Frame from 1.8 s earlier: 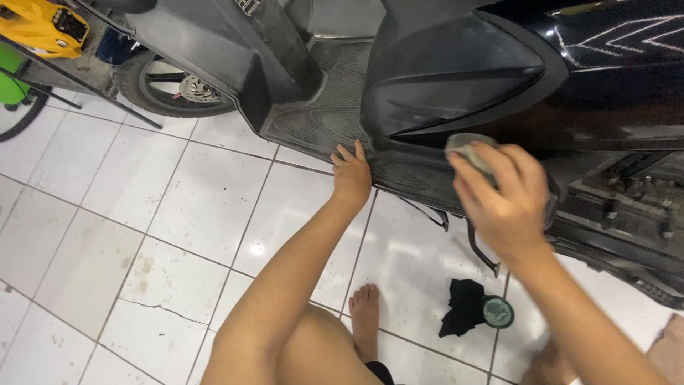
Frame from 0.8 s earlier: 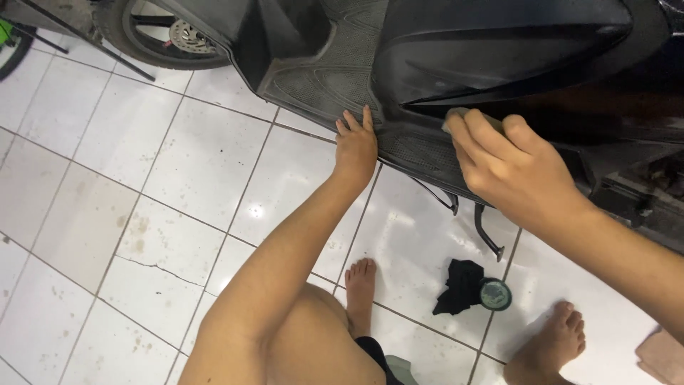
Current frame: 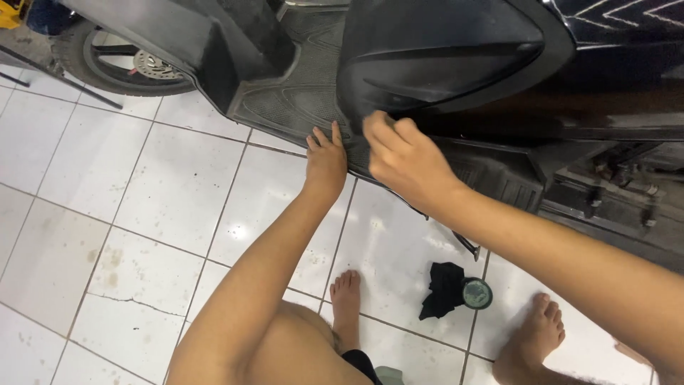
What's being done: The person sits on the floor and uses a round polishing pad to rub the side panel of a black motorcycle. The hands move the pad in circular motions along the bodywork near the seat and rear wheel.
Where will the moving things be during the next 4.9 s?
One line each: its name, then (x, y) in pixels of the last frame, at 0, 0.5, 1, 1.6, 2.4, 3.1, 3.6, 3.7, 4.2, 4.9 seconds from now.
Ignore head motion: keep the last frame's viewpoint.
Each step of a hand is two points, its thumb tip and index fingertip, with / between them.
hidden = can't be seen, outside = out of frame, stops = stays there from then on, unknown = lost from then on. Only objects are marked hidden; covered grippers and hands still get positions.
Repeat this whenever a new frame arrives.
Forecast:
round gray-green polishing pad: (383, 123) (418, 137) (479, 157) (552, 160) (662, 153) outside outside outside outside outside
left hand: (329, 164)/(332, 124) (327, 165)/(332, 124) (328, 164)/(334, 125) (327, 164)/(332, 124) (325, 164)/(330, 124) (324, 157)/(328, 123) (333, 167)/(328, 121) (315, 169)/(326, 128) (399, 265)/(387, 264) (571, 334)/(566, 318)
right hand: (392, 136)/(385, 143) (430, 150)/(418, 149) (462, 148)/(470, 147) (531, 152)/(543, 156) (626, 163)/(626, 159) outside outside outside outside outside

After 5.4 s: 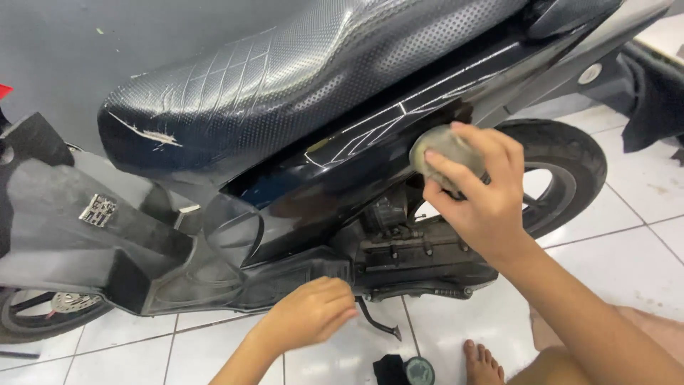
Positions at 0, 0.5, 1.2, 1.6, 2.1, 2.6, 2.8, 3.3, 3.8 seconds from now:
round gray-green polishing pad: (447, 156) (442, 163) (466, 126) (441, 163) (477, 139) (510, 118) (483, 137) (489, 129) (537, 98)
left hand: (357, 313)/(347, 311) (352, 291)/(363, 289) stops
right hand: (440, 161)/(430, 156) (432, 173)/(426, 166) (452, 131)/(455, 121) (433, 171)/(426, 163) (463, 151)/(464, 138) (499, 125)/(500, 115) (467, 151)/(475, 136) (472, 140)/(482, 123) (518, 103)/(526, 87)

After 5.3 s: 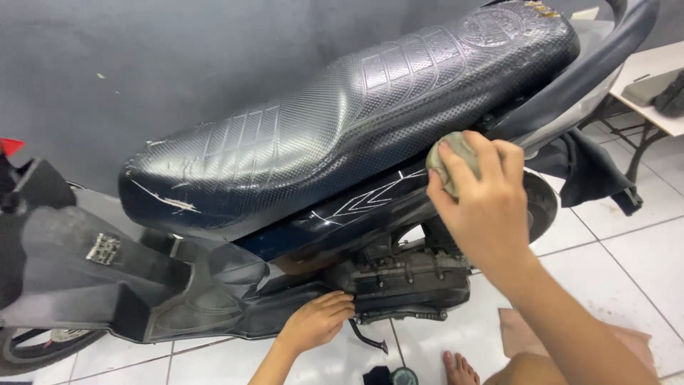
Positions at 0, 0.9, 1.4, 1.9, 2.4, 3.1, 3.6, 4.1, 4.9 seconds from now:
round gray-green polishing pad: (454, 159) (450, 163) (430, 176) (404, 199) (419, 183) (353, 214) (360, 209) (333, 229) (330, 223)
right hand: (438, 165)/(444, 151) (436, 163)/(436, 149) (416, 178)/(416, 168) (380, 205)/(387, 190) (401, 184)/(403, 170) (341, 217)/(335, 205) (344, 212)/(347, 206) (315, 235)/(317, 223) (316, 224)/(314, 215)

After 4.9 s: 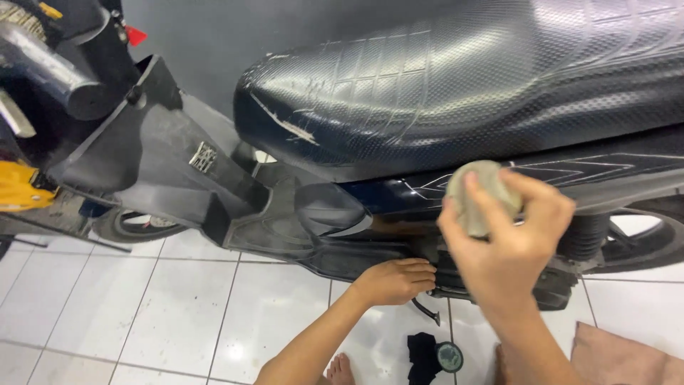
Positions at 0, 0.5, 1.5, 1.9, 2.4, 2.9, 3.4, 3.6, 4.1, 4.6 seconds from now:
round gray-green polishing pad: (482, 196) (448, 199) (385, 210) (370, 208) (350, 208) (402, 232) (423, 230) (434, 228) (452, 236) (481, 241)
left hand: (422, 283)/(432, 286) (425, 285)/(433, 286) (414, 284)/(417, 290) (413, 281)/(414, 288) (421, 285)/(425, 284) (421, 288)/(426, 287) stops
right hand: (458, 191)/(467, 182) (432, 195)/(436, 193) (380, 219)/(371, 211) (368, 215)/(359, 211) (364, 206)/(349, 202) (397, 242)/(388, 240) (411, 237)/(402, 234) (421, 233)/(414, 233) (437, 242)/(432, 240) (464, 242)/(460, 239)

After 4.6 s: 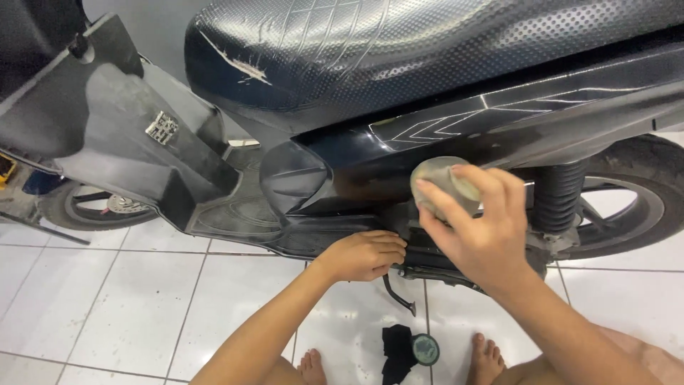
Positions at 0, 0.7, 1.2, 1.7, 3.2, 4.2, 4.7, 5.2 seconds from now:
round gray-green polishing pad: (446, 187) (492, 161) (527, 158) (526, 160) (582, 146) (597, 150) (629, 150) (670, 137)
right hand: (428, 190)/(423, 184) (472, 164)/(470, 156) (499, 161)/(509, 150) (502, 169)/(507, 161) (542, 153)/(566, 141) (565, 160)/(575, 149) (607, 156)/(605, 149) (634, 146)/(655, 133)

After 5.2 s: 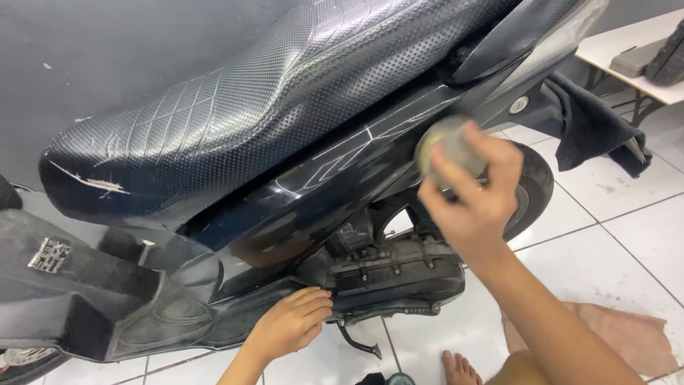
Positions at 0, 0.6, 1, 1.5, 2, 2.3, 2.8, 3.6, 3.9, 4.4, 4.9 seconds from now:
round gray-green polishing pad: (451, 152) (431, 173) (466, 147) (426, 175) (410, 185) (406, 188) (385, 203) (370, 220) (371, 216) (351, 232) (351, 225)
left hand: (321, 316)/(329, 311) (321, 317)/(329, 313) (321, 318)/(329, 311) (320, 316)/(330, 312) (321, 317)/(330, 312) (322, 318)/(331, 313) (321, 318)/(329, 314) (330, 322)/(327, 316) (327, 322)/(325, 318) (315, 329)/(325, 319) (307, 331)/(325, 318)
right hand: (439, 163)/(436, 153) (419, 180)/(410, 174) (453, 156)/(451, 144) (417, 181)/(404, 178) (403, 191)/(389, 195) (405, 192)/(385, 195) (377, 210)/(364, 213) (365, 227)/(349, 228) (360, 227)/(352, 225) (344, 244)/(331, 238) (343, 230)/(332, 237)

